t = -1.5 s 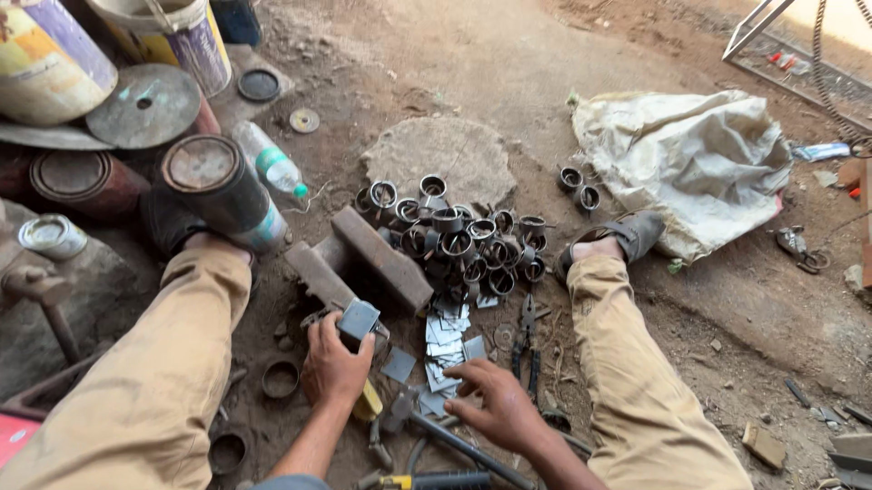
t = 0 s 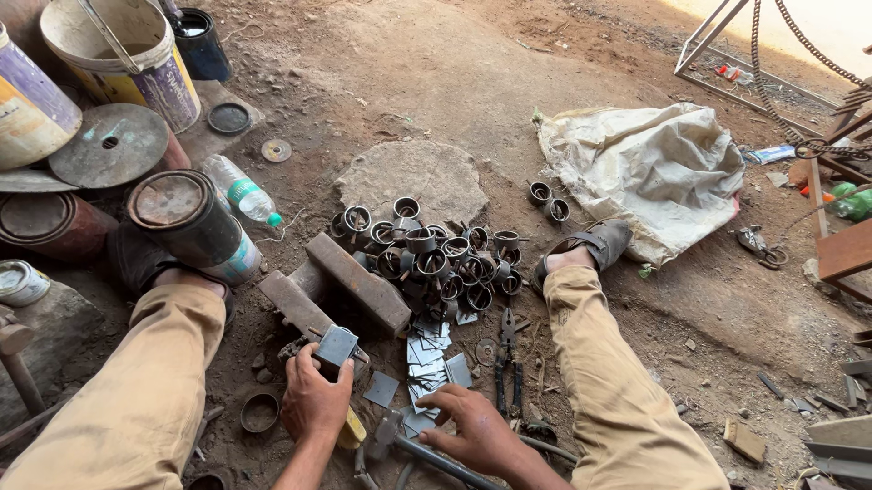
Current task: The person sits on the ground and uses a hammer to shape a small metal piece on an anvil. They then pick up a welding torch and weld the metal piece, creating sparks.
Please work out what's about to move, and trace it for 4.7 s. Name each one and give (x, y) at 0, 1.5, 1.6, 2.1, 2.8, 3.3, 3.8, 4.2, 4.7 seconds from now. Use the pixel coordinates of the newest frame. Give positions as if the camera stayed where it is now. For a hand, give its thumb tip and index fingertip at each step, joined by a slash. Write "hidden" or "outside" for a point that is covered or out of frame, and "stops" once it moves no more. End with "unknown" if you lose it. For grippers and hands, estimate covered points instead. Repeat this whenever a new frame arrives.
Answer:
left hand: (347, 365)/(311, 348) (347, 367)/(310, 347) (347, 366)/(310, 348) (346, 367)/(310, 348) (345, 368)/(310, 348) (346, 368)/(310, 348) (348, 376)/(303, 354) (355, 352)/(328, 323) (347, 391)/(334, 365)
right hand: (422, 440)/(419, 407) (419, 441)/(412, 409) (418, 442)/(412, 410) (418, 444)/(413, 411) (417, 444)/(413, 411) (416, 446)/(413, 412) (420, 442)/(417, 410) (455, 402)/(461, 388) (436, 474)/(434, 452)

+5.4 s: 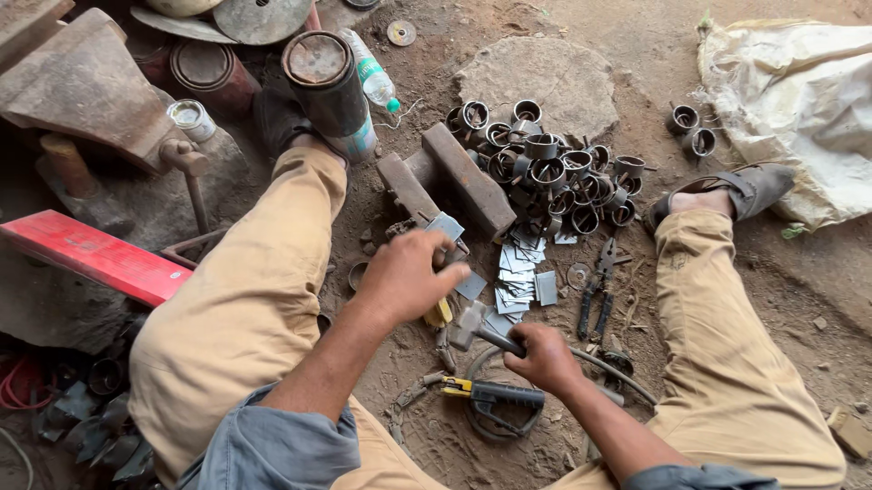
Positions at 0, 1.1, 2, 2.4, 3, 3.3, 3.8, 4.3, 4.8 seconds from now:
metal-handled hammer: (493, 338) (425, 165) (451, 177) (451, 174) (468, 172) (483, 177) (475, 174) (479, 174) (479, 184)
left hand: (467, 275)/(445, 252) (413, 156)/(407, 134) (448, 177)/(447, 141) (450, 181)/(446, 142) (464, 191)/(459, 169) (475, 196)/(468, 175) (465, 189)/(461, 174) (468, 192)/(467, 167) (467, 197)/(468, 177)
right hand: (509, 357)/(513, 348) (576, 281)/(604, 242) (576, 266)/(598, 234) (574, 266)/(596, 234) (571, 265)/(586, 242) (628, 262)/(628, 251) (633, 319)/(630, 309) (700, 298)/(696, 283) (649, 363)/(653, 336)

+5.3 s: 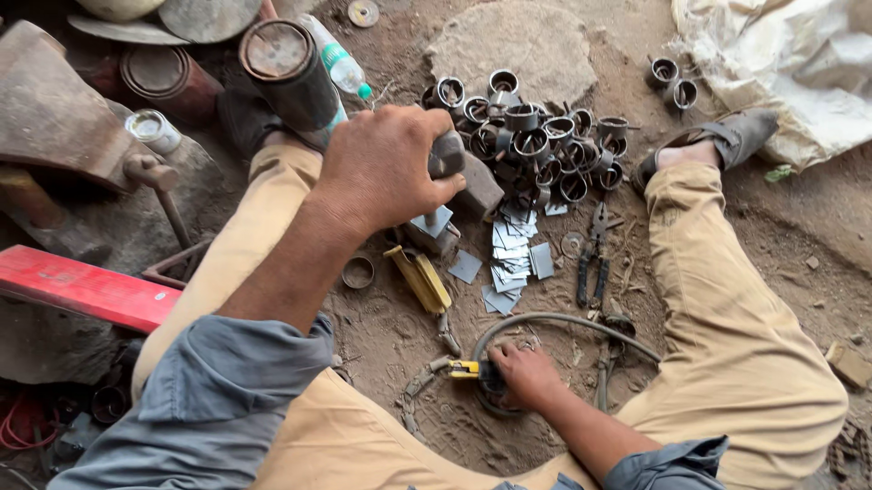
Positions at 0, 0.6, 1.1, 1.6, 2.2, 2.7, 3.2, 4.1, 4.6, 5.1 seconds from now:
metal-handled hammer: (440, 174) (445, 163) (445, 159) (413, 177) (408, 334) (393, 353) (380, 371) (405, 342) (448, 343) (448, 343)
yellow and black electrode holder: (488, 372) (490, 371) (543, 327) (554, 319) (566, 319) (557, 314) (548, 319) (636, 289) (611, 293) (606, 298)
left hand: (454, 179)/(434, 149) (464, 190)/(440, 151) (469, 183)/(438, 152) (444, 154)/(418, 139) (400, 355)/(403, 319) (394, 441)/(402, 391) (429, 466)/(412, 438) (475, 367)/(470, 370) (318, 356)/(323, 329) (271, 354)/(273, 352)
right hand: (508, 404)/(492, 350) (496, 407)/(489, 348) (536, 336)/(528, 311) (572, 307)/(532, 289) (583, 298)/(551, 287) (572, 290)/(544, 288) (561, 293)/(539, 301) (629, 276)/(625, 270) (608, 277)/(600, 273) (605, 280)/(596, 279)

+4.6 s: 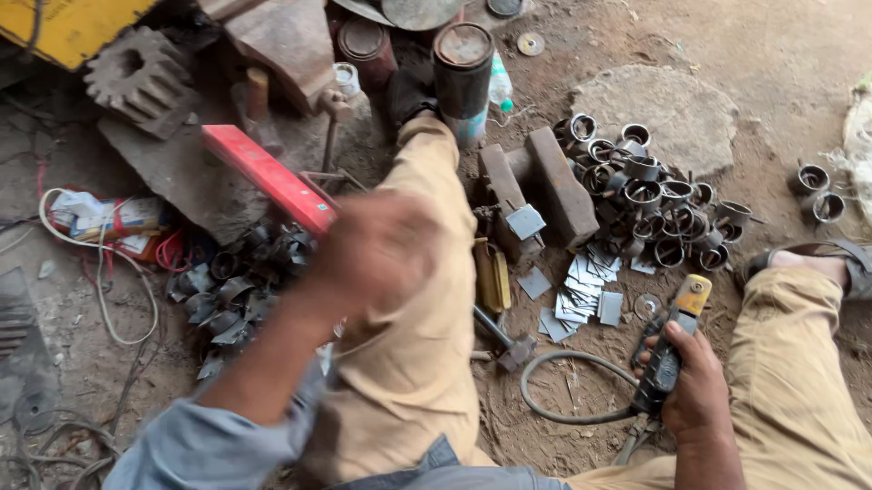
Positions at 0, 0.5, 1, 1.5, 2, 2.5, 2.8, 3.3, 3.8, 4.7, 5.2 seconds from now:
yellow and black electrode holder: (672, 343) (665, 350) (656, 349) (655, 349) (653, 347) (647, 348) (640, 345) (641, 328) (624, 329) (606, 330) (618, 327)
thin grey welding rod: hidden hidden hidden hidden hidden hidden (486, 360) (481, 375) (474, 334) (453, 213) (466, 233)
left hand: (426, 240)/(435, 226) (360, 268)/(361, 267) (358, 268)/(359, 268) (372, 288)/(388, 270) (362, 284)/(377, 268) (364, 296)/(380, 274) (384, 304)/(393, 284) (366, 327)/(372, 311) (378, 255)/(381, 235) (522, 241)/(533, 233) (546, 243)/(561, 236)
right hand: (675, 326)/(667, 324) (670, 331)/(661, 332) (661, 327)/(652, 329) (659, 328)/(650, 328) (656, 327)/(650, 324) (653, 327)/(641, 331) (647, 326)/(635, 326) (660, 348)/(623, 318) (621, 341)/(607, 305) (606, 345)/(583, 309) (599, 343)/(601, 325)

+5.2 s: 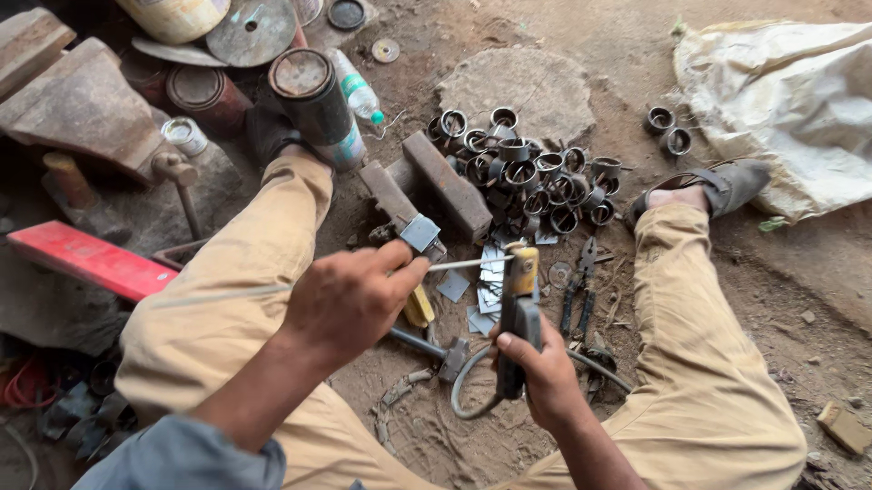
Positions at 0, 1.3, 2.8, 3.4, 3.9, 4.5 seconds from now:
metal-handled hammer: (420, 344) (402, 334) (387, 198) (412, 181) stops
yellow and black electrode holder: (518, 321) (698, 297) (682, 300) stops
thin grey welding rod: (334, 280) (627, 167) (622, 169) stops
left hand: (409, 272)/(422, 260) (460, 371)/(446, 335) (372, 219)/(383, 190) (399, 202)/(421, 171) stops
right hand: (503, 344)/(505, 322) (676, 299)/(703, 278) (683, 305)/(669, 292) (680, 303)/(668, 289) stops

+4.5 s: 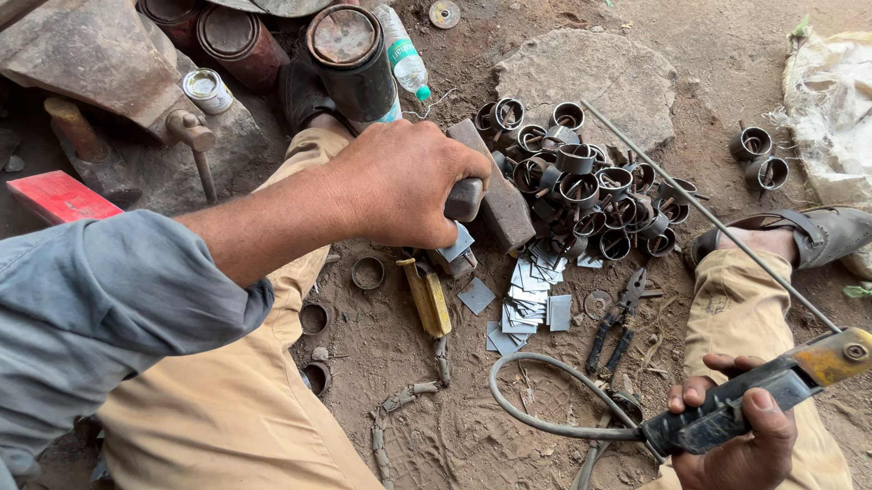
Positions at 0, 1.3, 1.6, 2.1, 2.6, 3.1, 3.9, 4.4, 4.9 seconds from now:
yellow and black electrode holder: (756, 392) (657, 418) (657, 419) (664, 413) (645, 406) (637, 413) (662, 409) (643, 422) (649, 422)
thin grey welding rod: (711, 216) (556, 284) (551, 283) (560, 281) (546, 288) (537, 285) (569, 279) (551, 291) (556, 291)
left hand: (441, 228)/(469, 194) (456, 208)/(487, 181) (451, 208)/(477, 185) (453, 214)/(470, 190) (457, 220)/(479, 183) (458, 219)/(469, 185) (458, 225)/(488, 170) (452, 224)/(469, 197) (451, 222)/(480, 182)
right hand: (754, 399)/(737, 371) (611, 432)/(646, 385) (609, 433)/(645, 387) (614, 431)/(655, 388) (597, 423)/(636, 382) (592, 434)/(637, 383) (617, 429)/(654, 403) (599, 437)/(637, 399) (607, 441)/(642, 401)

